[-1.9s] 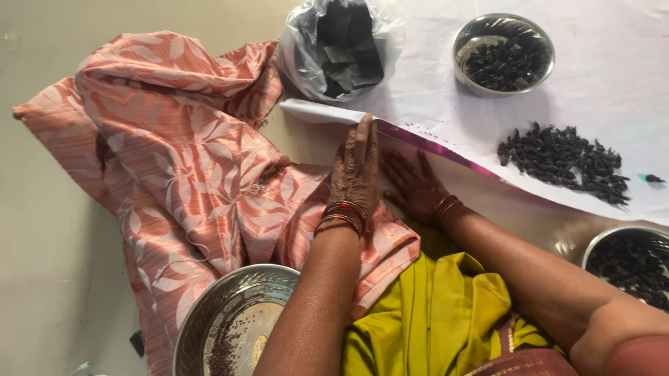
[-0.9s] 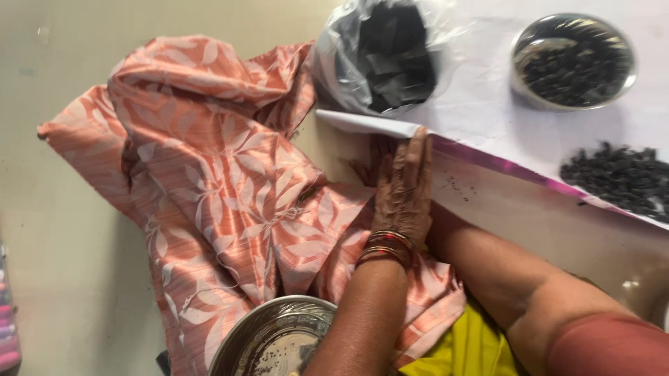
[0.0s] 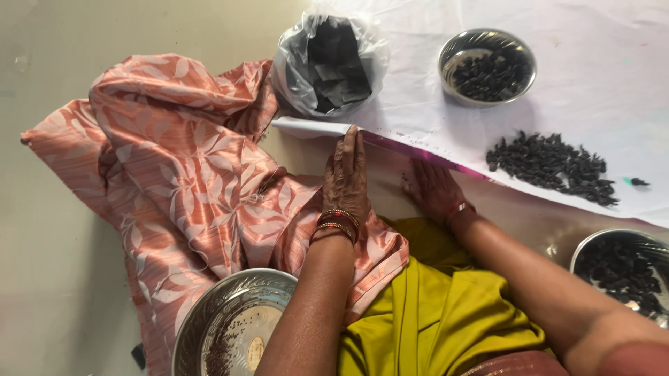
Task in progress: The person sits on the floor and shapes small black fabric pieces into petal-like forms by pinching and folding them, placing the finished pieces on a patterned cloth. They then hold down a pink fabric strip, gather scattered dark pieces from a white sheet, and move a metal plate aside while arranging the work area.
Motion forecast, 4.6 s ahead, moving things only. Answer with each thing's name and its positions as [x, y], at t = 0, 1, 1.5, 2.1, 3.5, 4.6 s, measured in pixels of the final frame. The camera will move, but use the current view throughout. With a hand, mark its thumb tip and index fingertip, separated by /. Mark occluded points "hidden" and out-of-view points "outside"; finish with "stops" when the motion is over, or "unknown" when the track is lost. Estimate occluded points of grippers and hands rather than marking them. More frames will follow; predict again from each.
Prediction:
white sheet with magenta underside: [502, 110] [495, 118] [491, 119] [497, 124] [492, 118] [493, 117]
right hand: [406, 190]/[416, 160] [402, 211]/[404, 176] [418, 217]/[402, 201] [448, 234]/[423, 208] [408, 209]/[392, 197] [414, 197]/[406, 190]

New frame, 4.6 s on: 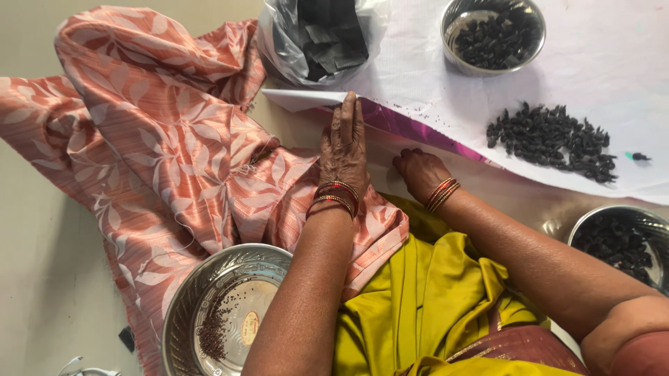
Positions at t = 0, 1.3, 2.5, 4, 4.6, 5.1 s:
right hand: [410, 174]/[401, 167] [423, 180]/[409, 175] [422, 177]/[415, 168] [421, 184]/[410, 173] [443, 179]/[429, 175] [442, 162]/[445, 154]

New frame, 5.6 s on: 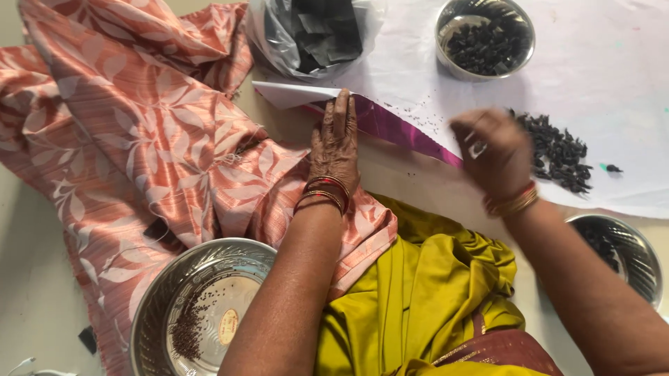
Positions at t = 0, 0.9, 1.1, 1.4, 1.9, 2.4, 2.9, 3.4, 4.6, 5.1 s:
white sheet with magenta underside: [493, 92] [490, 93] [493, 95] [495, 97] [494, 96] [493, 93] [497, 76] [538, 52] [508, 62] [508, 62]
left hand: [345, 158]/[347, 97] [342, 157]/[345, 96] [344, 160]/[347, 100] [350, 167]/[348, 99] [346, 163]/[346, 100] [348, 172]/[348, 106] [356, 164]/[346, 117] [351, 168]/[349, 153] [280, 165]/[260, 145] [282, 162]/[263, 145]
right hand: [450, 131]/[448, 125] [447, 166]/[438, 160] [484, 124]/[480, 114] [420, 179]/[425, 175] [417, 177]/[418, 174] [432, 182]/[427, 175] [433, 148]/[434, 124] [408, 180]/[403, 164] [471, 126]/[505, 116] [429, 134]/[470, 115]

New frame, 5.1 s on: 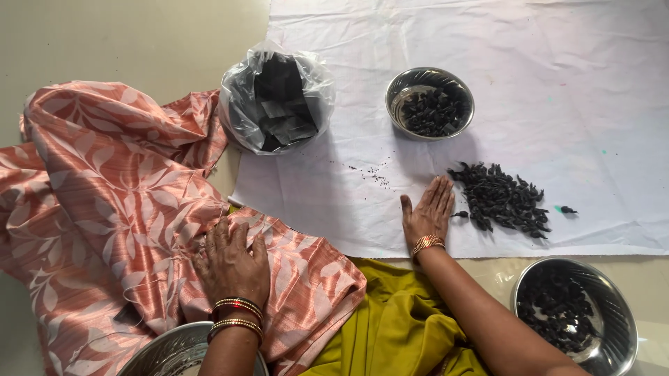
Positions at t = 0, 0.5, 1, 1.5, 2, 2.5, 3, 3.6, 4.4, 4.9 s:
left hand: [258, 238]/[239, 221] [255, 239]/[239, 222] [259, 246]/[245, 232] [261, 242]/[247, 226] [258, 241]/[247, 229] [258, 242]/[245, 229] [260, 238]/[248, 226] [259, 240]/[247, 225] [261, 239]/[247, 227] [210, 270]/[179, 248]
right hand: [402, 195]/[438, 175] [397, 172]/[424, 150] [335, 195]/[343, 160] [273, 180]/[290, 153] [317, 183]/[347, 154] [347, 235]/[339, 204] [319, 194]/[326, 159] [390, 182]/[416, 155] [372, 207]/[401, 179] [403, 202]/[421, 173]

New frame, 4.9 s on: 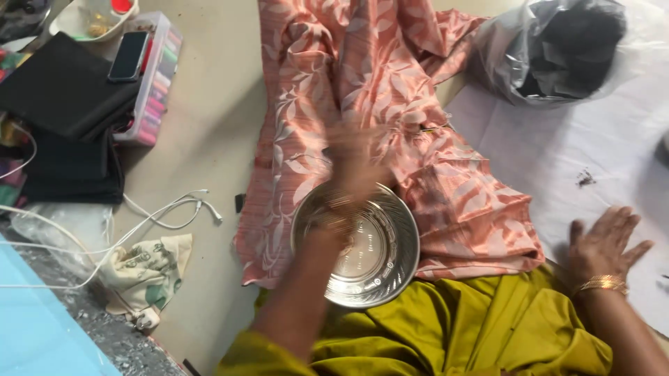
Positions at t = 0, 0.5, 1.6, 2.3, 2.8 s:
steel plate with tiny brown beads: [355, 245] [361, 238] [595, 211] [554, 184] [513, 169]
left hand: [398, 153]/[387, 122] [310, 214]/[308, 217] [281, 229]/[264, 208] [309, 227]/[277, 205] [339, 234]/[330, 220]
right hand: [577, 219]/[617, 207] [576, 200]/[595, 189] [659, 245]/outside [586, 214]/[585, 212] [536, 219]/[534, 207]

